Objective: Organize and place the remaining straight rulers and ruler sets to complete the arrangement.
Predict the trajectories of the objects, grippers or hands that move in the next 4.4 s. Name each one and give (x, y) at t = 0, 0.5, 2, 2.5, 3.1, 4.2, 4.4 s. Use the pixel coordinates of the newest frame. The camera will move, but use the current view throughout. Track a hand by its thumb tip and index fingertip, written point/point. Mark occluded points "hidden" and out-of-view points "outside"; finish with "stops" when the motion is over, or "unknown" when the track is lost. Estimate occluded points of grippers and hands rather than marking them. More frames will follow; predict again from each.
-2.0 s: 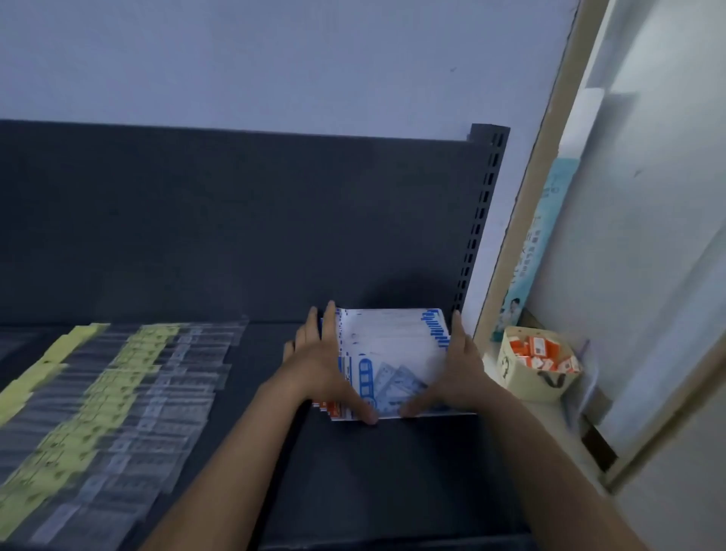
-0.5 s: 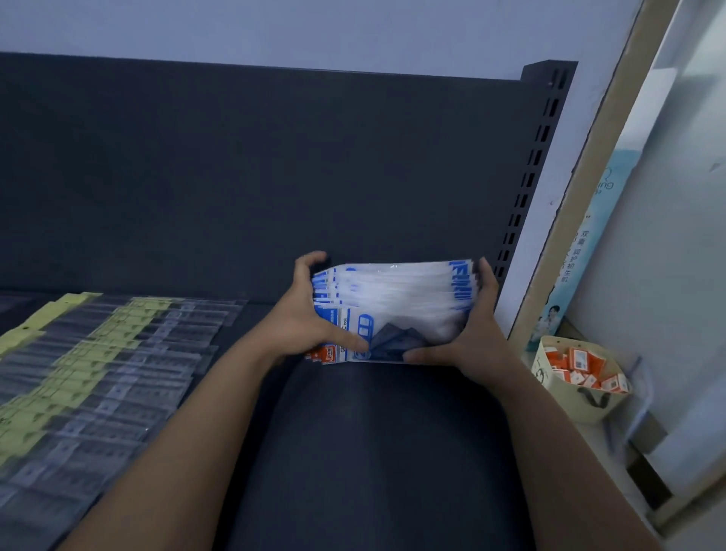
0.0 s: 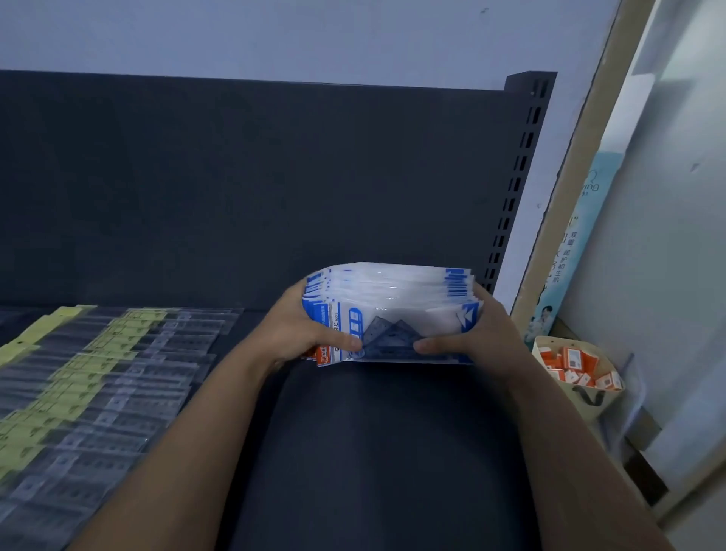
stack of blue and white triangle ruler packs: (390, 314) (394, 321) (381, 332) (395, 268) (369, 289) (397, 305) (399, 305)
left hand: (358, 357)/(351, 291) (354, 362)/(357, 299) (322, 369)/(334, 341) (380, 266)/(363, 220) (370, 299)/(370, 259) (370, 332)/(372, 266) (373, 330)/(373, 264)
right hand: (420, 359)/(429, 296) (426, 369)/(434, 303) (415, 379)/(422, 310) (413, 331)/(407, 295) (398, 329)/(445, 253) (399, 333)/(413, 259) (406, 330)/(415, 269)

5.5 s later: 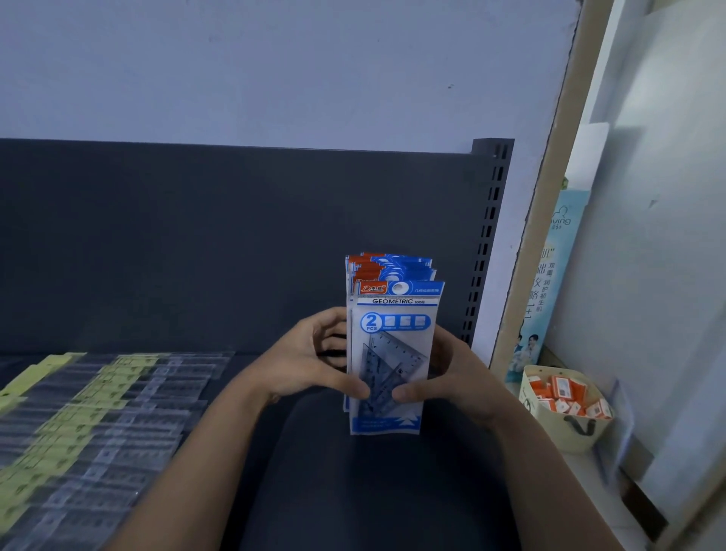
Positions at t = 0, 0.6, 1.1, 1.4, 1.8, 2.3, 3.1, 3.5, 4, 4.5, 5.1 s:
stack of blue and white triangle ruler packs: (391, 349) (393, 341) (377, 364) (372, 358) (370, 379) (371, 374) (364, 373) (366, 374) (365, 371) (368, 385) (370, 402)
left hand: (362, 397)/(371, 327) (378, 378)/(376, 335) (370, 378)/(371, 369) (372, 386)/(375, 372) (380, 405)/(252, 309) (357, 406)/(365, 313) (324, 405)/(329, 352) (307, 389)/(322, 355) (325, 392)/(332, 357) (327, 402)/(339, 356) (334, 395)/(321, 323)
right hand: (394, 398)/(392, 336) (396, 372)/(392, 335) (377, 374)/(371, 369) (375, 368)/(375, 356) (374, 396)/(368, 357) (384, 395)/(351, 338) (409, 402)/(392, 345) (411, 407)/(391, 351) (410, 395)/(396, 353) (416, 402)/(397, 349) (392, 421)/(379, 339)

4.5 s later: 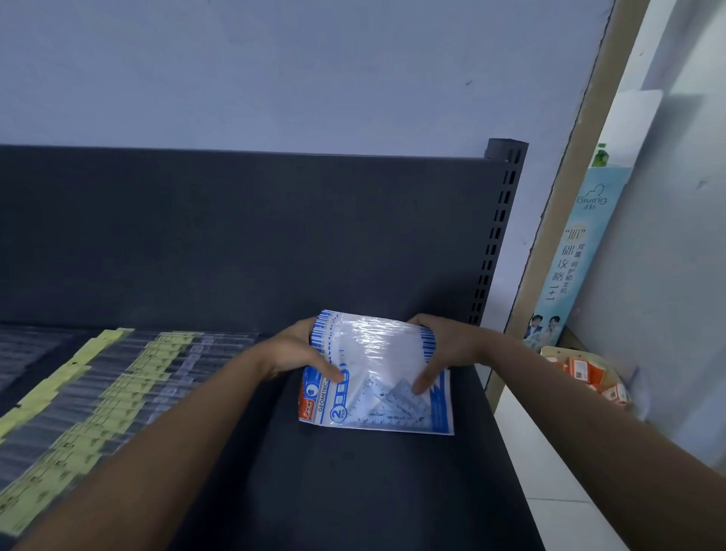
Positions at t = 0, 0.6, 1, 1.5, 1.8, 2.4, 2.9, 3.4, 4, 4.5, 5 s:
stack of blue and white triangle ruler packs: (374, 373) (375, 388) (373, 392) (379, 398) (378, 397) (377, 398) (381, 408) (381, 411) (379, 440) (376, 453) (376, 450)
left hand: (336, 386)/(350, 344) (343, 381)/(334, 313) (353, 349)/(341, 346) (335, 326)/(345, 343) (332, 319)/(332, 335) (327, 331)/(328, 338) (329, 339)/(329, 340) (331, 347)/(328, 341) (375, 437)/(361, 362) (376, 462)/(362, 373) (386, 393)/(365, 347)
right hand: (416, 391)/(404, 340) (393, 406)/(388, 330) (385, 418)/(395, 338) (420, 337)/(416, 347) (433, 335)/(428, 349) (430, 334)/(428, 340) (433, 342)/(433, 341) (432, 344)/(440, 329) (381, 402)/(402, 359) (380, 423)/(407, 376) (390, 385)/(407, 349)

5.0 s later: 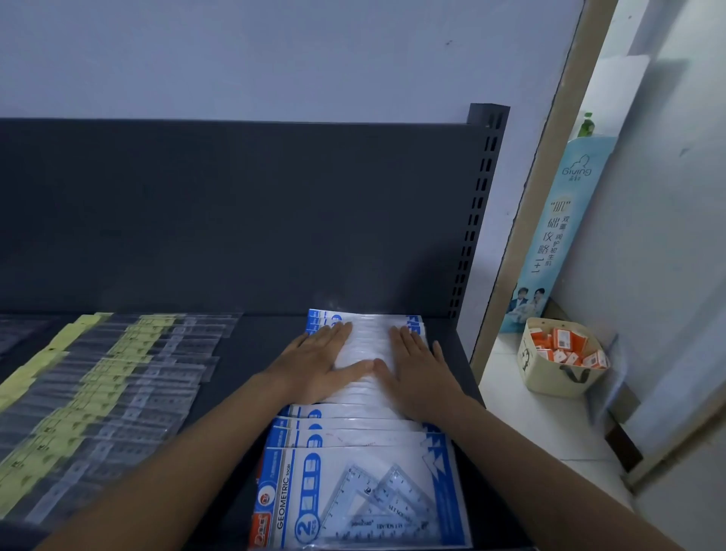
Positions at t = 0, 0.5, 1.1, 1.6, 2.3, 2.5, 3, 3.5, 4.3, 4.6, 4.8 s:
stack of blue and white triangle ruler packs: (363, 420) (361, 421) (362, 417) (365, 421) (355, 397) (355, 399) (359, 404) (363, 410) (364, 421) stops
left hand: (370, 365)/(350, 322) (372, 364)/(349, 321) (351, 357)/(328, 326) (315, 480)/(326, 339) (330, 487)/(347, 357) (342, 495)/(349, 363) (348, 440)/(329, 373) (344, 407)/(327, 355) (319, 313)/(318, 321) (318, 309)/(323, 314) (315, 310)/(325, 312)
right hand: (375, 358)/(392, 323) (375, 358)/(393, 322) (386, 353)/(404, 325) (370, 415)/(400, 359) (357, 466)/(382, 369) (363, 488)/(389, 373) (358, 468)/(394, 376) (375, 414)/(402, 363) (398, 310)/(417, 324) (396, 303)/(416, 320) (389, 308)/(399, 317)

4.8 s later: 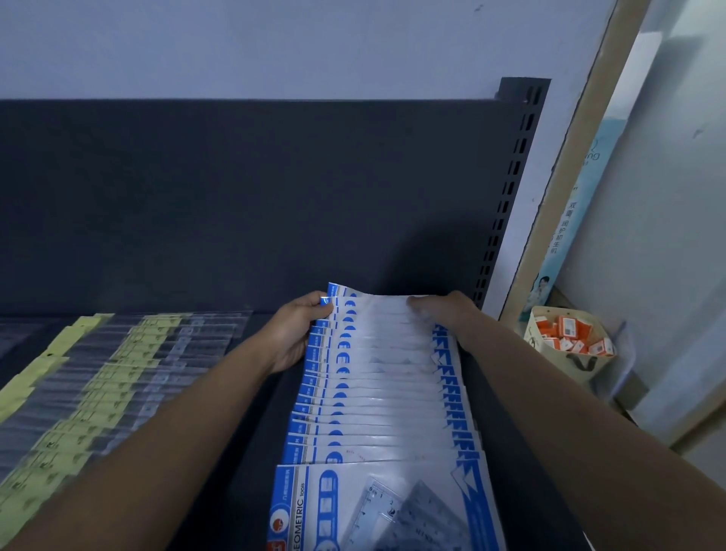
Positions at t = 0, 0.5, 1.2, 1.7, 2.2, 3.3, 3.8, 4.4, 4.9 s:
stack of blue and white triangle ruler packs: (383, 416) (386, 412) (383, 416) (380, 413) (397, 382) stops
bundle of clear straight rulers with yellow labels: (102, 395) (102, 395) (102, 395) (102, 395) (102, 395) (149, 385) (166, 379) (156, 377) (152, 373)
left hand: (332, 307)/(343, 309) (330, 307)/(326, 305) (393, 448)/(374, 366) (388, 492)/(370, 387) (283, 493)/(283, 414) outside/(99, 333) (26, 426)/(123, 310) (39, 411)/(81, 355) (24, 401)/(40, 366)
right hand: (410, 303)/(420, 312) (427, 310)/(429, 305) (396, 412)/(405, 363) (391, 463)/(405, 390) (293, 486)/(299, 401) (97, 458)/(179, 314) (123, 426)/(203, 314) (121, 398)/(169, 338) (159, 393)/(162, 365)

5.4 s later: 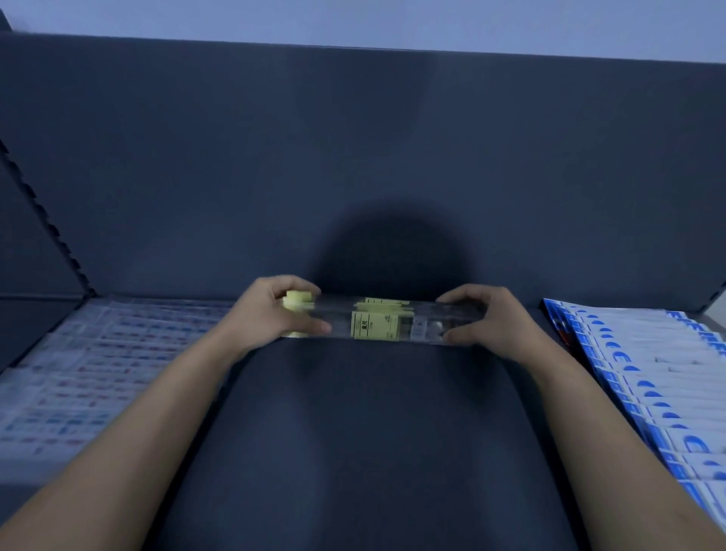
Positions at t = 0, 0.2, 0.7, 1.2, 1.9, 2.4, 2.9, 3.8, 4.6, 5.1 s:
bundle of clear straight rulers with yellow labels: (379, 319) (382, 317) (383, 316) (399, 311) (412, 313) (410, 316) (408, 315) (406, 313) (409, 329) (406, 331)
left hand: (334, 332)/(323, 301) (335, 346)/(328, 301) (334, 334)/(322, 289) (335, 325)/(339, 293) (337, 296)/(349, 281) (347, 332)/(351, 296) (348, 328)/(354, 289) (362, 321)/(356, 287) (371, 331)/(370, 288) (382, 336)/(379, 296)
right hand: (442, 340)/(436, 305) (439, 346)/(436, 301) (447, 332)/(449, 288) (465, 328)/(462, 299) (475, 316)/(469, 290) (476, 339)/(465, 308) (469, 333)/(458, 299) (494, 311)/(462, 280) (453, 310)/(442, 297) (425, 322)/(434, 296)

